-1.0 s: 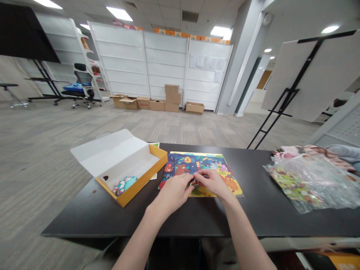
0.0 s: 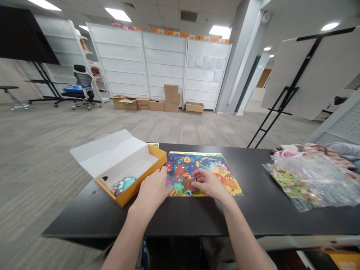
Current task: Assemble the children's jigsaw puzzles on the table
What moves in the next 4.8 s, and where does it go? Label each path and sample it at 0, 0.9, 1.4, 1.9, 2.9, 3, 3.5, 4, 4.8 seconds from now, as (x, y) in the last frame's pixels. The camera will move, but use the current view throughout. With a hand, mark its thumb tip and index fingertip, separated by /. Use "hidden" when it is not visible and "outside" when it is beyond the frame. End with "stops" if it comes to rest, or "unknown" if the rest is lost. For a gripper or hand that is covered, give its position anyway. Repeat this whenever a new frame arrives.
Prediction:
dark blue jigsaw puzzle section: (195, 164) (195, 164) (195, 164) (195, 164) (197, 166) (197, 166) (197, 169) (197, 170) (197, 179)
teal and red puzzle pieces: (169, 182) (185, 175) (154, 178) (128, 181) stops
left hand: (168, 186)/(166, 176) (186, 176)/(184, 171) unknown
right hand: (192, 184)/(192, 178) (188, 176)/(188, 171) (193, 170)/(193, 167) (198, 172)/(197, 171) (226, 174)/(226, 172) (224, 173)/(224, 169) (221, 173)/(224, 166) (219, 173)/(222, 167) (226, 175)/(232, 176)

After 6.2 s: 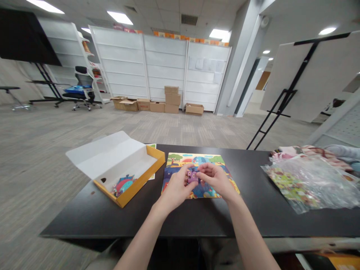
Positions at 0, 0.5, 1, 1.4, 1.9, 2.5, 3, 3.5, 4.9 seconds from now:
bunch of pink and blue puzzle pieces: (193, 176) (187, 182) (182, 182) (183, 182) (185, 179) (193, 181) (189, 177) (189, 177) (191, 182)
dark blue corner puzzle piece: hidden (221, 170) (230, 179) (234, 177) (235, 173) (199, 178) hidden hidden hidden
left hand: (198, 183)/(196, 168) (192, 189)/(191, 175) (188, 188)/(190, 178) (189, 188)/(191, 178) (194, 183)/(192, 176) (197, 173)/(197, 175) (191, 174)/(188, 167) (186, 171)/(186, 167) (194, 180)/(191, 170)
right hand: (195, 174)/(198, 173) (221, 167)/(219, 163) (225, 184)/(225, 176) (230, 177)/(229, 172) (231, 169)/(231, 167) (197, 173)/(200, 169) (222, 176)/(227, 175) (226, 179)/(227, 176) (208, 183)/(214, 177)

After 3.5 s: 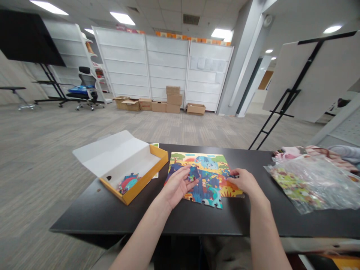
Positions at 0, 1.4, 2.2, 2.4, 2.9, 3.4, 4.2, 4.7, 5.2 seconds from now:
dark blue jigsaw puzzle section: (201, 187) (200, 189) (200, 191) (200, 191) (200, 191) (196, 192) (194, 195) stops
blue and green puzzle piece: (214, 179) (214, 179) (214, 175) (209, 173) hidden hidden hidden hidden hidden
left hand: (190, 170)/(190, 166) (197, 179)/(194, 169) (197, 178)/(193, 170) (197, 177)/(195, 170) (192, 175)/(188, 168) (190, 174)/(186, 168) (192, 175)/(189, 167) (190, 176)/(187, 170) (195, 178)/(191, 169)
right hand: (228, 178)/(230, 176) (211, 182)/(217, 176) (213, 171)/(215, 171) (209, 168)/(210, 168) (204, 172)/(205, 172) (207, 171)/(208, 171) (200, 169)/(199, 170) (214, 199)/(216, 187) (215, 198)/(216, 186)

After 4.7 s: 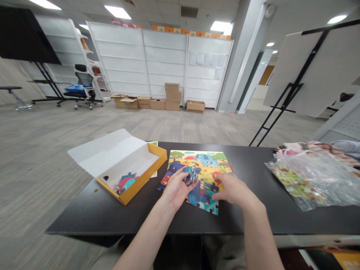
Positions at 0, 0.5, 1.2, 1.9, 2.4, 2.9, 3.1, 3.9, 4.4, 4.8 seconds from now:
dark blue jigsaw puzzle section: (194, 194) (194, 194) (194, 194) (194, 194) (194, 194) (194, 194) (194, 194) (194, 194) (187, 184) (184, 176)
bunch of pink and blue puzzle pieces: (191, 175) (193, 176) (193, 177) (190, 176) (193, 174) (196, 179) (193, 175) (144, 164) (140, 169) (140, 169)
teal puzzle piece: (211, 202) (211, 202) (211, 202) (213, 202) (215, 204) (199, 181) hidden hidden hidden hidden
left hand: (190, 174)/(186, 168) (194, 177)/(191, 167) (192, 170)/(192, 167) (190, 175)/(187, 167) (194, 176)/(189, 165) (199, 173)/(198, 169) (196, 174)/(194, 163) (142, 167)/(147, 160) (173, 172)/(177, 166) (196, 190)/(196, 177)
right hand: (214, 197)/(216, 185) (215, 196)/(216, 184) (212, 169)/(214, 167) (214, 204)/(214, 190) (218, 204)/(216, 192) (201, 172)/(206, 171) (203, 168)/(205, 169) (205, 198)/(206, 184) (201, 193)/(205, 183) (202, 181)/(203, 176)

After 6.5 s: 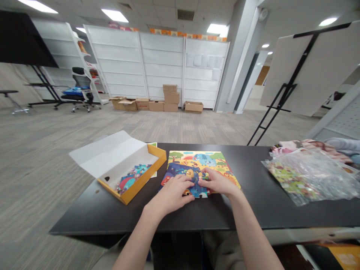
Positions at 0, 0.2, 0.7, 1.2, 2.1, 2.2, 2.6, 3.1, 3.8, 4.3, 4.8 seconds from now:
strip of blue puzzle pieces: (201, 187) (201, 187) (199, 174) (195, 175) (192, 172) (190, 173) (132, 156) hidden hidden hidden hidden
left hand: (194, 196)/(196, 185) (192, 189)/(197, 184) (197, 181)/(196, 178) (193, 181)/(191, 182) (196, 179)/(196, 175) (193, 177)/(194, 175) (135, 158)/(133, 151) (144, 161)/(144, 157) (182, 196)/(182, 186) (186, 190)/(185, 187) (186, 191)/(188, 183)
right hand: (196, 183)/(201, 177) (198, 181)/(202, 176) (200, 169)/(201, 170) (198, 168)/(205, 175) (195, 173)/(196, 170) (194, 174)/(194, 171) (194, 176)/(197, 174) (191, 195)/(199, 188) (196, 186)/(198, 185) (206, 176)/(207, 176) (187, 187)/(191, 182)

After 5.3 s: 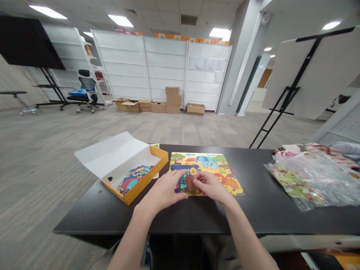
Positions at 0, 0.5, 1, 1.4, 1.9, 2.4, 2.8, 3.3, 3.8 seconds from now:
dark blue jigsaw puzzle section: (182, 176) (181, 175) (180, 174) (189, 174) (189, 174) (189, 174) (189, 174) (189, 174) (184, 175)
brown puzzle pieces: (191, 182) (189, 180) (188, 180) (190, 180) (194, 175) hidden hidden hidden hidden
red and navy puzzle pieces: hidden (174, 185) (175, 181) (175, 176) (189, 175) (184, 172) (185, 175) (189, 177) (136, 164)
small navy and orange puzzle piece: hidden hidden hidden hidden hidden (208, 179) (206, 177) (197, 177) hidden
left hand: (185, 195)/(188, 174) (177, 196)/(178, 180) (177, 185)/(177, 182) (172, 177)/(175, 172) (190, 179)/(193, 174) (188, 175)/(183, 168) (188, 176)/(186, 170) (190, 178)/(190, 168) (134, 163)/(134, 157)
right hand: (192, 182)/(195, 183) (193, 179)/(191, 173) (193, 179)/(190, 176) (191, 179)/(190, 176) (195, 174)/(193, 169) (211, 178)/(213, 174) (208, 178)/(210, 177) (198, 175)/(197, 175) (194, 181)/(197, 175)

